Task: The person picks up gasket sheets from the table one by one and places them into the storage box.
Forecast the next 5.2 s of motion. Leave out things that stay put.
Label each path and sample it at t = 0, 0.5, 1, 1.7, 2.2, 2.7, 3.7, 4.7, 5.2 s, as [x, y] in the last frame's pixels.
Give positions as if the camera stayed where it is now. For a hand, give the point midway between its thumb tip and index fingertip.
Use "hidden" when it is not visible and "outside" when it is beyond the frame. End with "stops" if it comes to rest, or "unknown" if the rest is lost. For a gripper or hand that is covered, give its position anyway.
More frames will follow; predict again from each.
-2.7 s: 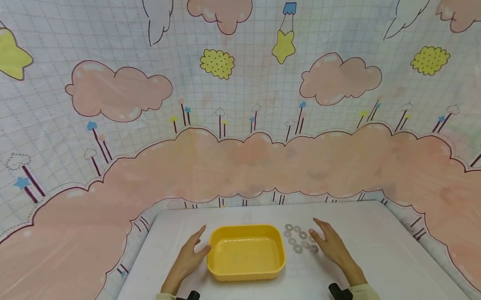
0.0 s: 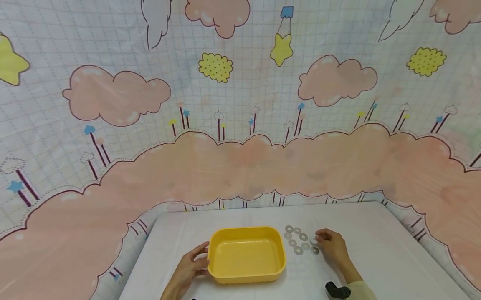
metal washer gasket: [314, 239] [308, 230] [296, 222] [272, 218] [257, 225] [246, 232] [232, 241] [234, 248] [234, 248]
right hand: [311, 236] [306, 228] [292, 220] [269, 215] [255, 222] [243, 230] [229, 239] [231, 235] [238, 231]

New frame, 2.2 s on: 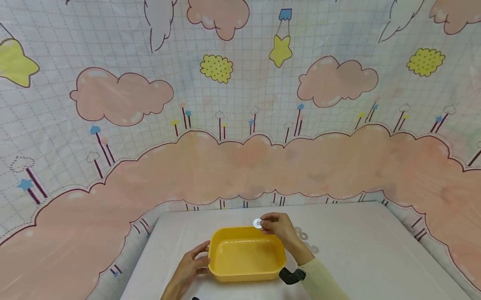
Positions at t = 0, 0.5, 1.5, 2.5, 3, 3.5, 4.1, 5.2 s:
metal washer gasket: [258, 223] [246, 230] [233, 239] [235, 246] stops
right hand: [255, 221] [243, 228] [230, 237] [232, 233] [239, 228] [256, 223] [280, 219] [306, 229]

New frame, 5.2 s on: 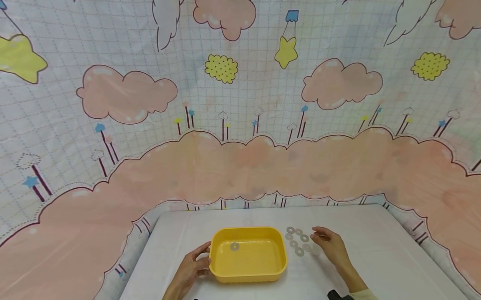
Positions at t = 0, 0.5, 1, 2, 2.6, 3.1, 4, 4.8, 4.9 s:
metal washer gasket: [316, 251] [316, 251] [316, 251] [316, 250] [316, 251] [315, 248] [303, 234] [287, 230] [285, 229]
right hand: [307, 232] [310, 238] [312, 245] [309, 249] [312, 250] [309, 246] [300, 232] [284, 227] [282, 227]

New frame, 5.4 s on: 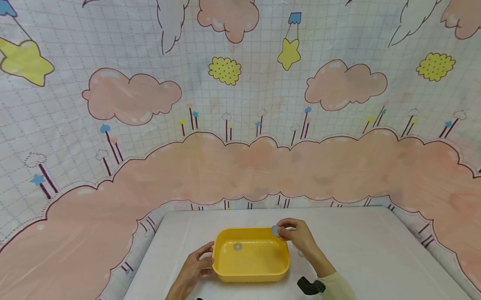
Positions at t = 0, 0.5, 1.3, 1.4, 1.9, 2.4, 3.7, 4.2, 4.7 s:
metal washer gasket: [276, 230] [264, 233] [242, 238] [241, 239] [237, 244] [235, 246] [229, 257] stops
right hand: [273, 227] [260, 230] [240, 236] [239, 237] [234, 241] [233, 243] [254, 234] [272, 231] [287, 230]

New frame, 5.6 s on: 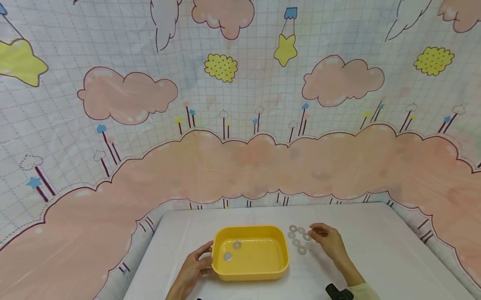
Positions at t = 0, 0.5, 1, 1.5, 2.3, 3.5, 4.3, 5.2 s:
metal washer gasket: [307, 237] [307, 237] [307, 237] [307, 237] [308, 238] [309, 238] [311, 232] [305, 227]

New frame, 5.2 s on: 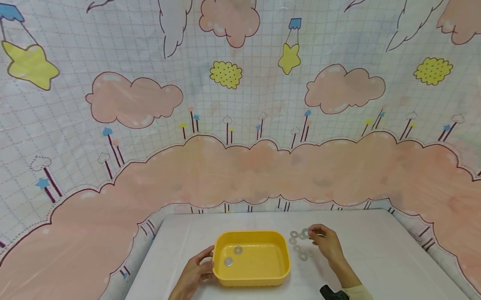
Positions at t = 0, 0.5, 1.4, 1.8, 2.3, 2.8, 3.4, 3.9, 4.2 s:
metal washer gasket: [307, 232] [299, 230] [276, 231] [263, 231] [253, 238] [243, 246] [242, 250] [243, 259] [245, 260]
right hand: [304, 231] [296, 227] [273, 228] [261, 229] [250, 235] [241, 243] [240, 248] [240, 254] [244, 253]

